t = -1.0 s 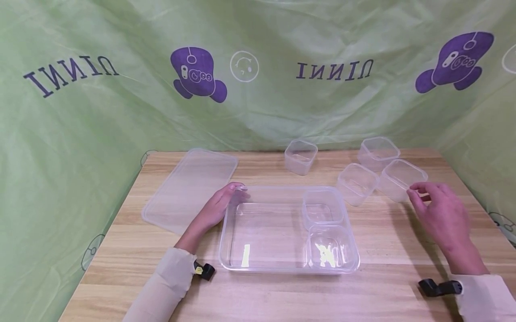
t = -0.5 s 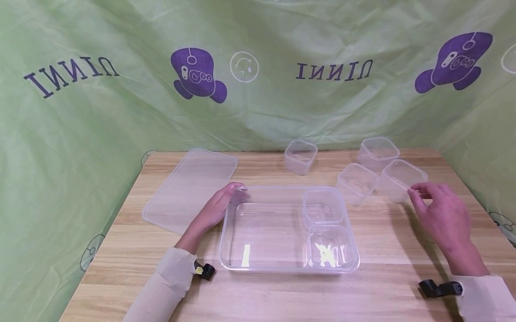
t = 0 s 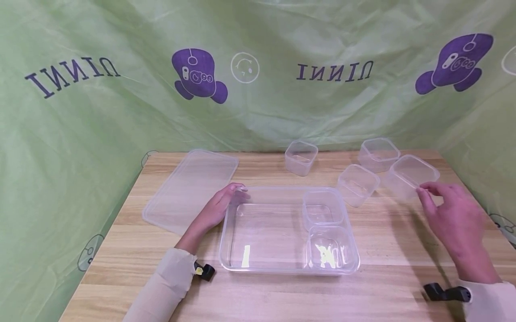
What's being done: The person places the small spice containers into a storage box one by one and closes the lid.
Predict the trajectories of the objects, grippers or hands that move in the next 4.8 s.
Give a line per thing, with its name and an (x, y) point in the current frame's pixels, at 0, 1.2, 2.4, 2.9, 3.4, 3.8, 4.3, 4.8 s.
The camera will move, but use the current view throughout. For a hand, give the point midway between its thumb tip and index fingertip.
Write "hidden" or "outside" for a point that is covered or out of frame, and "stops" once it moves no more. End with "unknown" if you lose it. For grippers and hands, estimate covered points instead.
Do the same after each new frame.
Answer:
small clear plastic container: (410, 177) (397, 165) (349, 174) (334, 181) (318, 190) (304, 200) (290, 209) (287, 212)
right hand: (425, 188) (414, 182) (369, 191) (355, 202) (339, 215) (323, 223) (310, 232) (305, 231)

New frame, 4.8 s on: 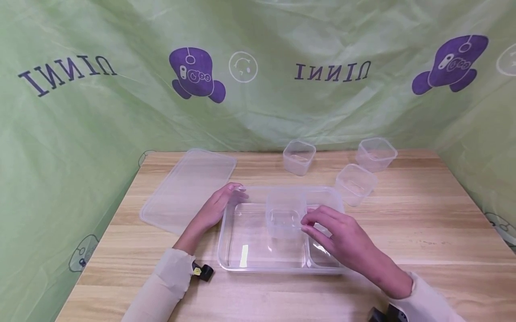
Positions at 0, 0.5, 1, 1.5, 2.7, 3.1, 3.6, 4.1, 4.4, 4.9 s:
right hand: (304, 231) (300, 228) (299, 227) (298, 227) (301, 223) (302, 223) (303, 225) (302, 224) (302, 221) (313, 210)

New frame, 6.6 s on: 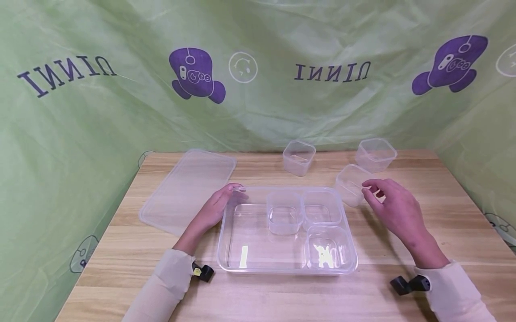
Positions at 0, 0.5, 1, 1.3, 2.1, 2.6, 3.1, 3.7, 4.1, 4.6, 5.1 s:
small clear plastic container: (355, 185) (355, 185) (355, 185) (355, 185) (356, 185) (355, 185) (355, 182) (352, 176) (352, 172) (343, 168) (337, 164)
right hand: (366, 189) (365, 195) (365, 196) (367, 196) (367, 196) (366, 198) (366, 196) (365, 191) (363, 189) (356, 186) (350, 185)

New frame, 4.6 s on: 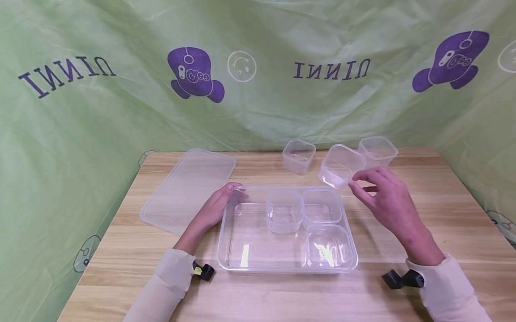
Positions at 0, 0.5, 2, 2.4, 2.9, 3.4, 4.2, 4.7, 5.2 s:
small clear plastic container: (342, 166) (336, 163) (288, 178) (278, 182) (268, 188) (257, 189) (248, 193) (247, 200) (246, 208)
right hand: (355, 185) (349, 183) (305, 196) (296, 200) (285, 205) (275, 204) (264, 204) (262, 212) (262, 220)

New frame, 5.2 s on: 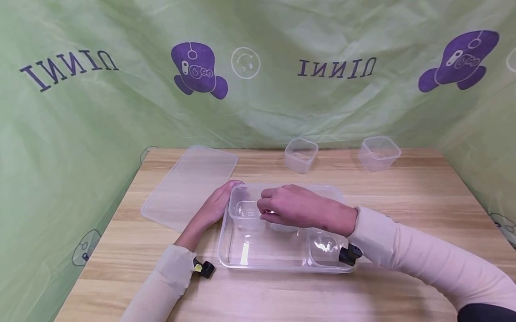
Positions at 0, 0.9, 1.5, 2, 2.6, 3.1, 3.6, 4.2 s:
right hand: (264, 219) (262, 221) (264, 223) (265, 222) (263, 219) (263, 219) (262, 213) (268, 191)

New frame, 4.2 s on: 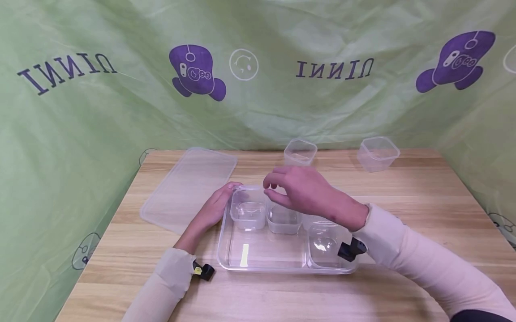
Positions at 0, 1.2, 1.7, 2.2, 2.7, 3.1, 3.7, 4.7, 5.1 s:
right hand: (267, 192) (290, 156) (297, 155) (304, 160) (305, 163) (305, 166) (310, 168) (308, 165) (307, 164)

